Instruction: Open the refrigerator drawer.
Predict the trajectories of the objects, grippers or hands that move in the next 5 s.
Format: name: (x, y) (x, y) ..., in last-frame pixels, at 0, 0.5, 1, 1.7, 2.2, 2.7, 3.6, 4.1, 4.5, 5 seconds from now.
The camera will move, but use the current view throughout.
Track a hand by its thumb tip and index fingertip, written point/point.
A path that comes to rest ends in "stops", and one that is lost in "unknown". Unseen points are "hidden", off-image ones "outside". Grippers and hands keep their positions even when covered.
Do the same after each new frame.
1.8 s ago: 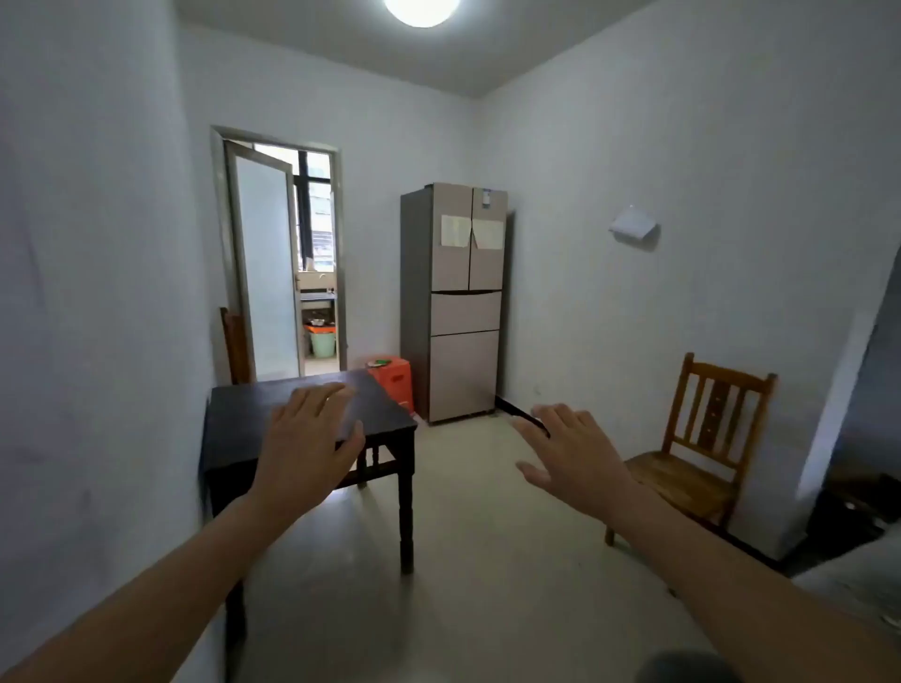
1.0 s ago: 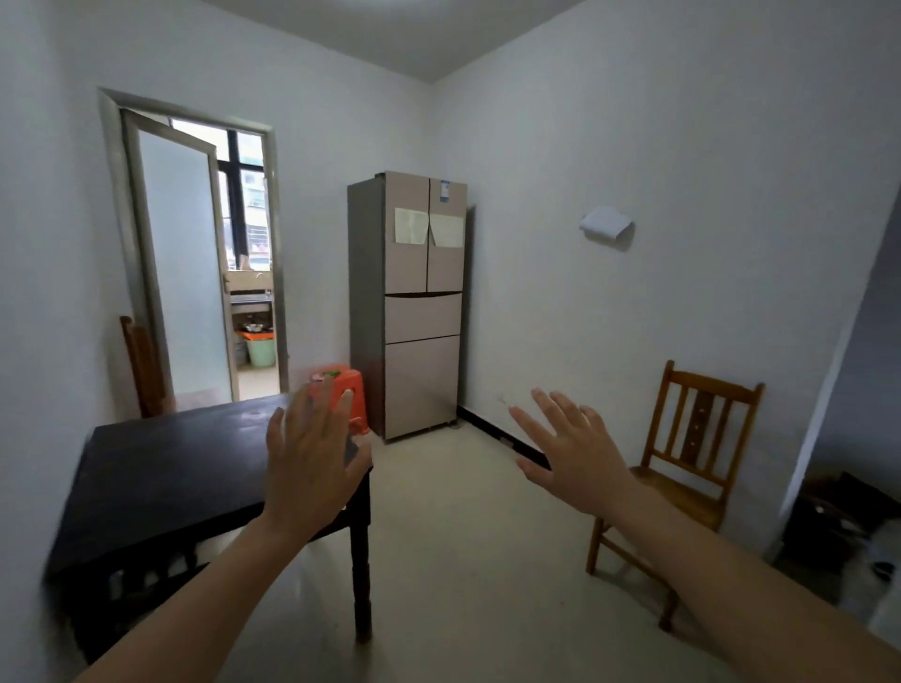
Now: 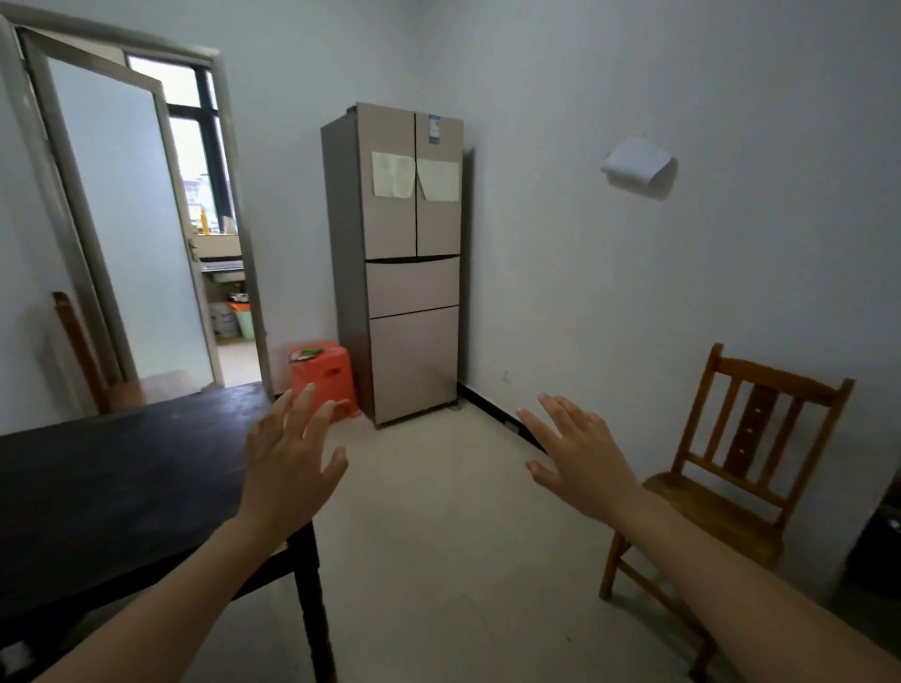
left hand: (344, 450)/(325, 413) (374, 348)/(360, 321) (433, 327)/(420, 312) (423, 316)/(403, 313) (407, 299)/(392, 299) (413, 292)/(407, 290) (368, 276)/(360, 276) stops
right hand: (530, 479)/(526, 413) (498, 365)/(489, 326) (530, 349)/(524, 318) (497, 342)/(491, 309) (474, 314)/(466, 289) (474, 308)/(469, 291) (414, 279)/(409, 270) (397, 277)/(393, 269) (384, 270)/(382, 261) (381, 281)/(381, 272)

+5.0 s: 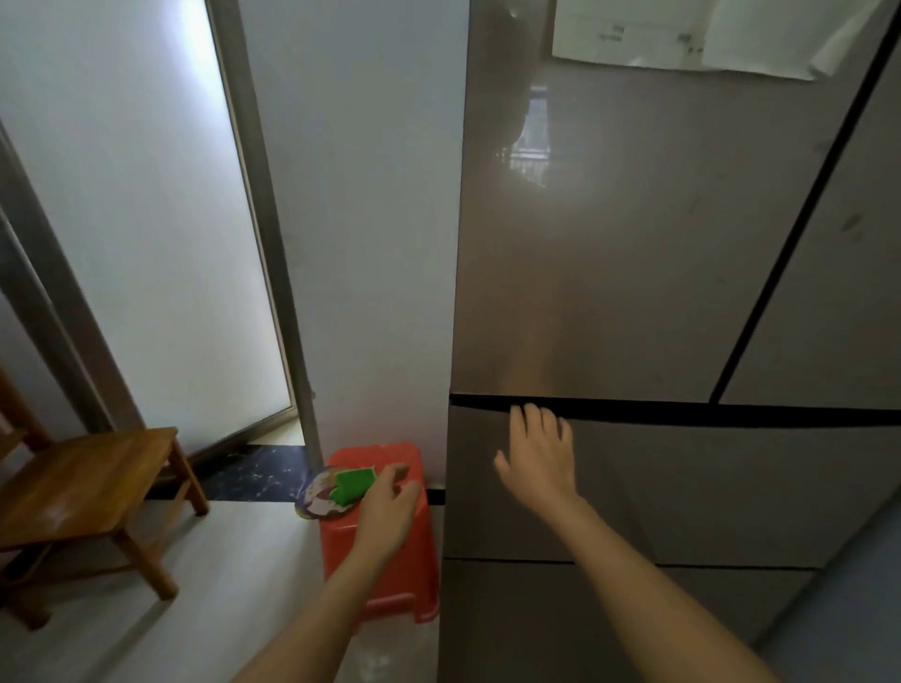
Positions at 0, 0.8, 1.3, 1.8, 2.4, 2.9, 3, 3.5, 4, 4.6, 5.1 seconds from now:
beige middle refrigerator door: (662, 490) (700, 524) (772, 652) outside outside outside outside outside stops
left hand: (411, 479)/(408, 462) (464, 538)/(476, 473) outside outside outside outside outside outside (561, 619)/(553, 599) (538, 479)/(536, 475) (539, 435)/(549, 430)
right hand: (502, 488)/(520, 437) (590, 578)/(575, 497) outside outside unknown

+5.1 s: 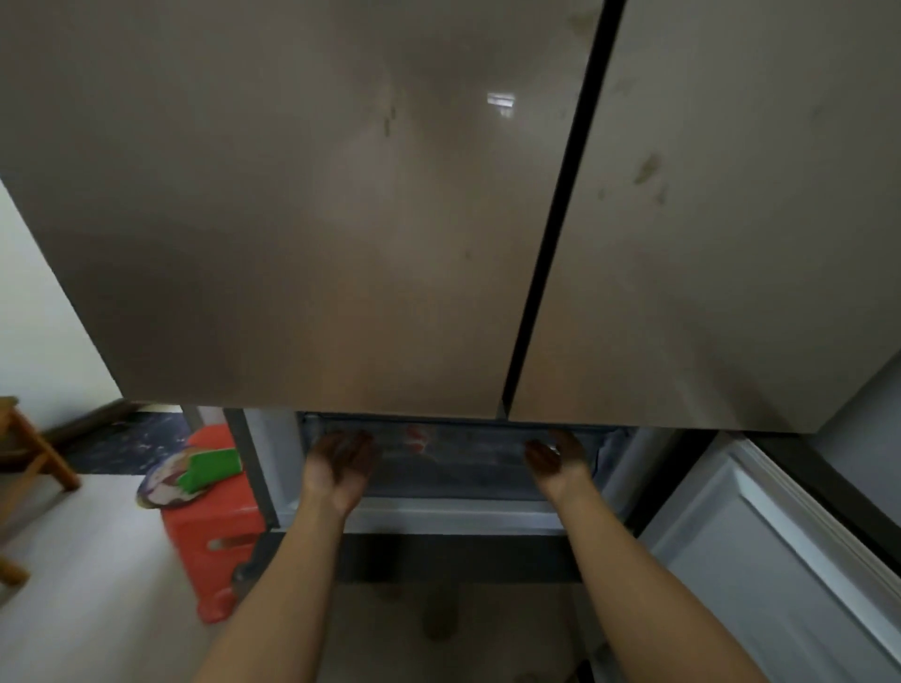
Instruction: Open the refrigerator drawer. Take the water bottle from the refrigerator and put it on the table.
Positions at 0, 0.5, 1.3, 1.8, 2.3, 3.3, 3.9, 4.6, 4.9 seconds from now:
clear plastic refrigerator drawer: (453, 459) (459, 463) (464, 634) outside outside stops
water bottle with red and white label: hidden hidden (409, 620) (409, 620) (409, 620) (418, 639) (421, 632) (397, 599) (368, 622)
water bottle with blue label: hidden hidden (537, 554) (537, 554) (537, 554) (532, 563) (548, 543) (580, 590) (576, 597)
left hand: (344, 436)/(352, 431) (349, 444)/(360, 433) (295, 676)/(287, 671) outside outside (428, 668)/(458, 586) (433, 664)/(465, 577) (418, 642)/(407, 542) (415, 654)/(357, 551)
right hand: (549, 431)/(538, 429) (550, 451)/(545, 441) outside/(607, 668) outside (633, 664)/(615, 672) (498, 563)/(535, 490) (515, 563)/(558, 477) (541, 619)/(612, 522) (536, 625)/(602, 526)

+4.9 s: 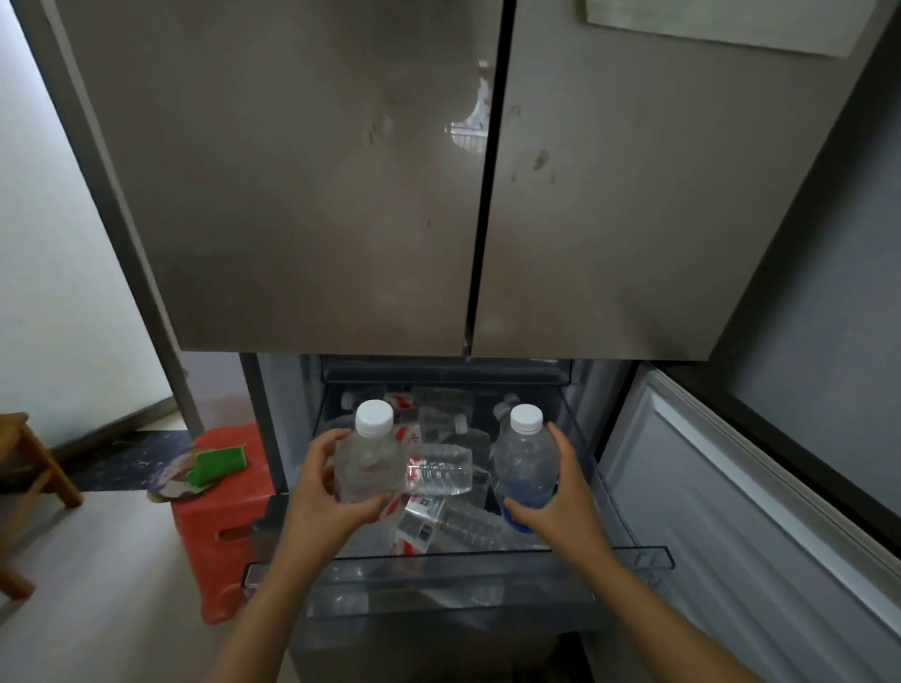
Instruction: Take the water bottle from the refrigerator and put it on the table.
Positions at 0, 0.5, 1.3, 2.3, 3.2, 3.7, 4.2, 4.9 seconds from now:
water bottle with red and white label: (370, 476) (267, 430) outside hidden hidden hidden hidden hidden
water bottle with blue label: (525, 476) (432, 403) (190, 625) hidden hidden hidden hidden hidden
left hand: (405, 503)/(360, 431) (284, 410)/(205, 357) outside unknown
right hand: (497, 500)/(540, 419) (409, 421)/(448, 317) (145, 659)/(127, 499) unknown

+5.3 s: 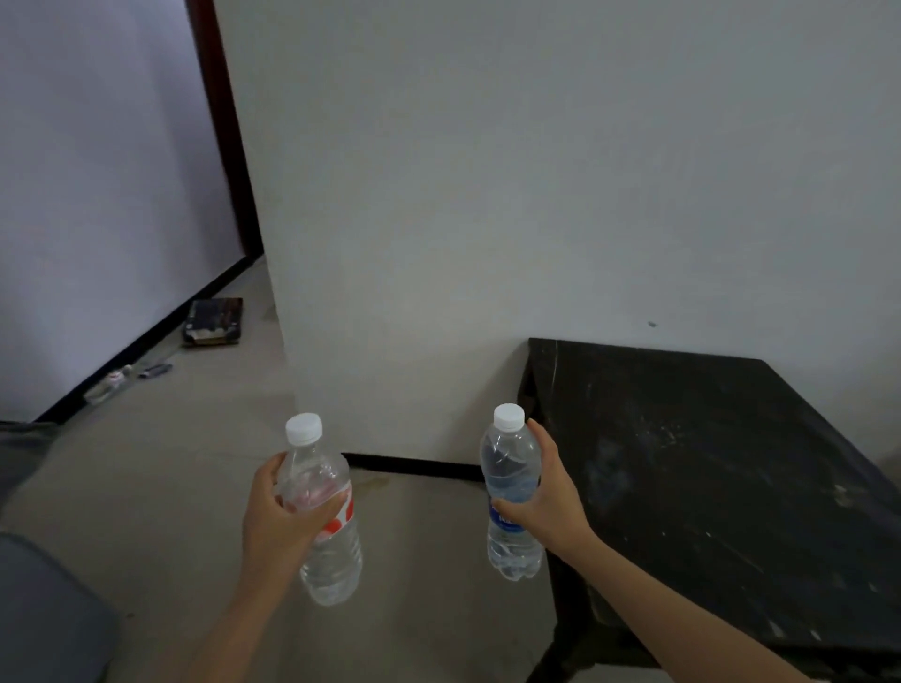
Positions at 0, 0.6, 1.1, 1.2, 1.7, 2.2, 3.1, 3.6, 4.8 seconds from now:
water bottle with red and white label: (320, 511) (390, 341) (493, 336) (508, 326) (562, 321) (594, 319) stops
water bottle with blue label: (512, 493) (513, 373) (608, 391) (622, 386) (649, 369) (650, 340) (621, 316) stops
left hand: (353, 491)/(297, 452) (406, 331)/(386, 308) (509, 330)/(501, 309) (524, 320)/(517, 298) (579, 313)/(566, 303) (610, 315)/(597, 300) (606, 323)/(589, 301) (585, 328)/(573, 304) (551, 319)/(562, 298)
right hand: (487, 499)/(526, 418) (493, 373)/(535, 330) (592, 390)/(639, 353) (607, 382)/(651, 347) (634, 366)/(680, 339) (639, 336)/(673, 319) (611, 311)/(636, 303) (624, 326)/(654, 308) (588, 386)/(622, 384)

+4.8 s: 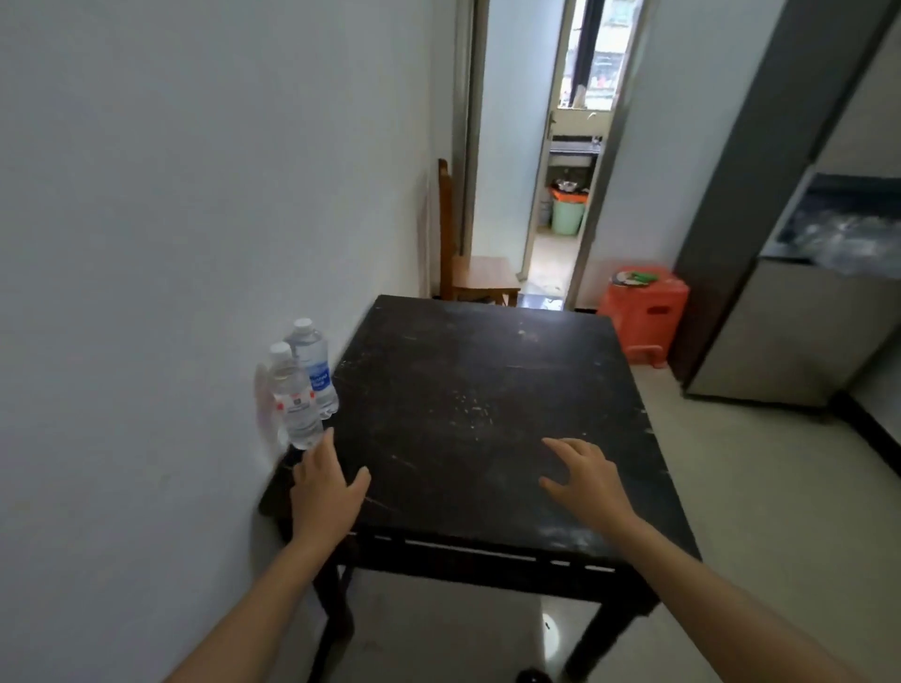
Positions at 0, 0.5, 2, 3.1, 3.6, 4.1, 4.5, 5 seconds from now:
left hand: (364, 465)/(323, 427) (593, 530)/(561, 460) outside outside outside outside outside outside
right hand: (537, 473)/(541, 431) outside/(893, 639) outside outside outside outside outside outside

